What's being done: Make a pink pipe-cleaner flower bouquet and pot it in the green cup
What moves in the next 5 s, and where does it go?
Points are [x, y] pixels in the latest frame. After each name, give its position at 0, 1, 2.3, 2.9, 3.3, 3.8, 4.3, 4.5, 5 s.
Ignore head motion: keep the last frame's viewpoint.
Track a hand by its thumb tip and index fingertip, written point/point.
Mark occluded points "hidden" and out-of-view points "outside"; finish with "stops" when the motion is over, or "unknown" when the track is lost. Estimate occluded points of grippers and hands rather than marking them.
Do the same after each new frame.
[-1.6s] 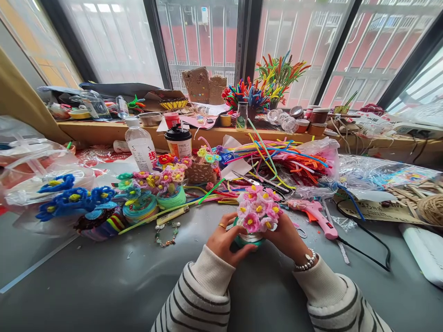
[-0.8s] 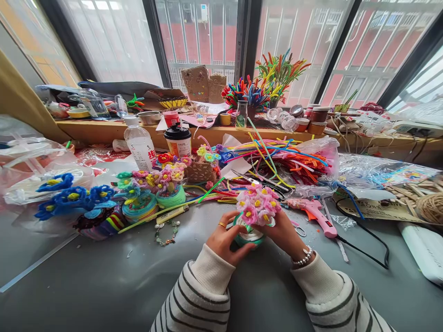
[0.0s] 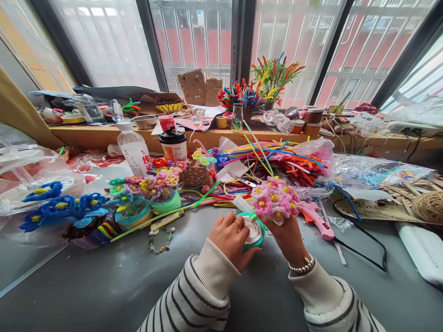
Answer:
green cup with white filling: [251, 231] [255, 234] [253, 231] [250, 240] [250, 239] [247, 233] [244, 232] [246, 232] [242, 230]
left hand: [258, 249]/[248, 237] [255, 257]/[254, 233] [253, 253]/[251, 234] [260, 265]/[246, 238] [256, 261]/[245, 236] [244, 250]/[246, 237] [240, 252]/[242, 239] [248, 256]/[241, 235] [242, 254]/[238, 235]

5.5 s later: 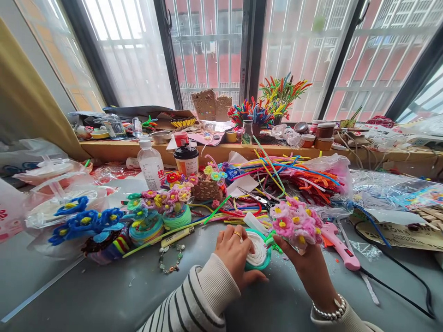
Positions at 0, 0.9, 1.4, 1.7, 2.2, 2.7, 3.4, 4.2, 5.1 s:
pink pipe-cleaner flower bouquet: [296, 222] [293, 220] [283, 212] [279, 211] [274, 218] [280, 223] [271, 228] [270, 229] [268, 230]
green cup with white filling: [257, 251] [268, 255] [264, 263] [264, 263] [262, 258] [262, 258] [262, 261] stops
left hand: [266, 284]/[251, 253] [276, 285]/[263, 261] [270, 247]/[267, 247] [268, 249]/[270, 253] [251, 270]/[258, 253] [252, 271]/[258, 256] [255, 271]/[261, 253] [254, 271]/[258, 255] [253, 268]/[262, 251]
right hand: [275, 239]/[278, 226] [275, 237]/[276, 225] [270, 238]/[272, 226] [267, 244]/[267, 228] [264, 246]/[262, 233] [266, 246]/[265, 237] [262, 251]/[258, 234] [265, 245]/[259, 229] [263, 241]/[260, 228]

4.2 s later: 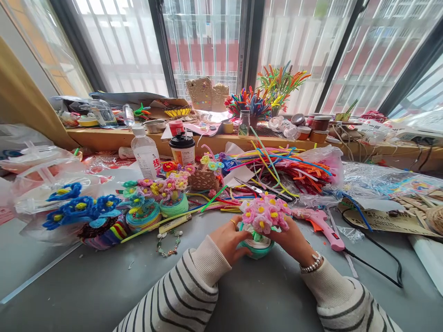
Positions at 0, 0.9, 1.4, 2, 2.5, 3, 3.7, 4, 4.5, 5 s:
pink pipe-cleaner flower bouquet: [264, 215] [262, 216] [267, 214] [279, 203] [289, 201] [295, 202] [297, 202] [296, 202] [293, 203] [293, 204]
green cup with white filling: [258, 246] [255, 246] [256, 243] [259, 236] [261, 235] [261, 239] [259, 238] stops
left hand: [248, 253]/[252, 240] [248, 250]/[256, 235] [253, 251]/[251, 238] [259, 255]/[255, 237] [260, 261]/[263, 235] [261, 265]/[268, 232] [266, 269]/[262, 235] [267, 266]/[255, 241] [264, 268]/[256, 239] [259, 263]/[255, 241]
right hand: [259, 229]/[254, 216] [258, 226]/[255, 214] [262, 225]/[261, 212] [267, 214]/[266, 210] [276, 211]/[276, 207] [281, 212]/[281, 205] stops

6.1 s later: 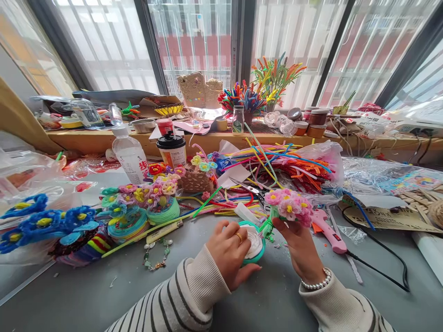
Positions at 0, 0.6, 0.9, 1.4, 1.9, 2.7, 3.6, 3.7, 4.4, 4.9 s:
pink pipe-cleaner flower bouquet: [288, 207] [286, 207] [287, 206] [286, 208] [282, 208] [271, 202] [262, 211] [261, 213] [258, 219] [257, 219]
left hand: [261, 268]/[249, 249] [261, 269]/[248, 253] [257, 270]/[250, 251] [256, 269]/[254, 245] [257, 274]/[254, 246] [251, 237]/[247, 226] [244, 262]/[246, 242] [244, 263]/[246, 245] stops
right hand: [274, 218]/[278, 201] [274, 218]/[278, 202] [273, 219]/[278, 201] [272, 220]/[275, 206] [268, 219]/[271, 205] [258, 219]/[258, 205] [251, 233]/[248, 222] [251, 234]/[246, 218] [249, 235]/[243, 216] [248, 238]/[241, 216]

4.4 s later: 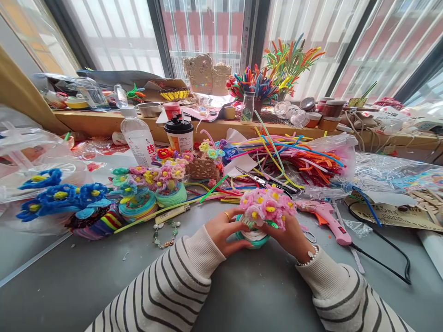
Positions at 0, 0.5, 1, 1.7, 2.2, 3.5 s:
left hand: [251, 246]/[251, 232] [251, 246]/[251, 233] [251, 246]/[251, 233] [252, 247]/[251, 233] [251, 247]/[250, 232] [250, 229]/[241, 205]

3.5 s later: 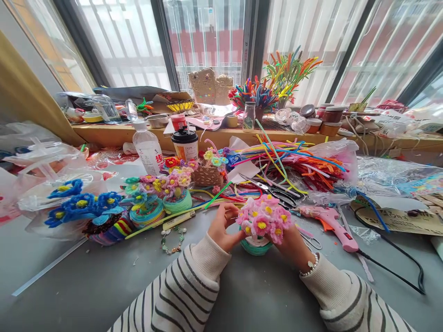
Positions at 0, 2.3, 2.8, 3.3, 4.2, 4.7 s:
left hand: [254, 234]/[244, 210] [261, 231]/[250, 210] [258, 233]/[247, 206] [254, 212]/[242, 207] [252, 200]/[251, 205] unknown

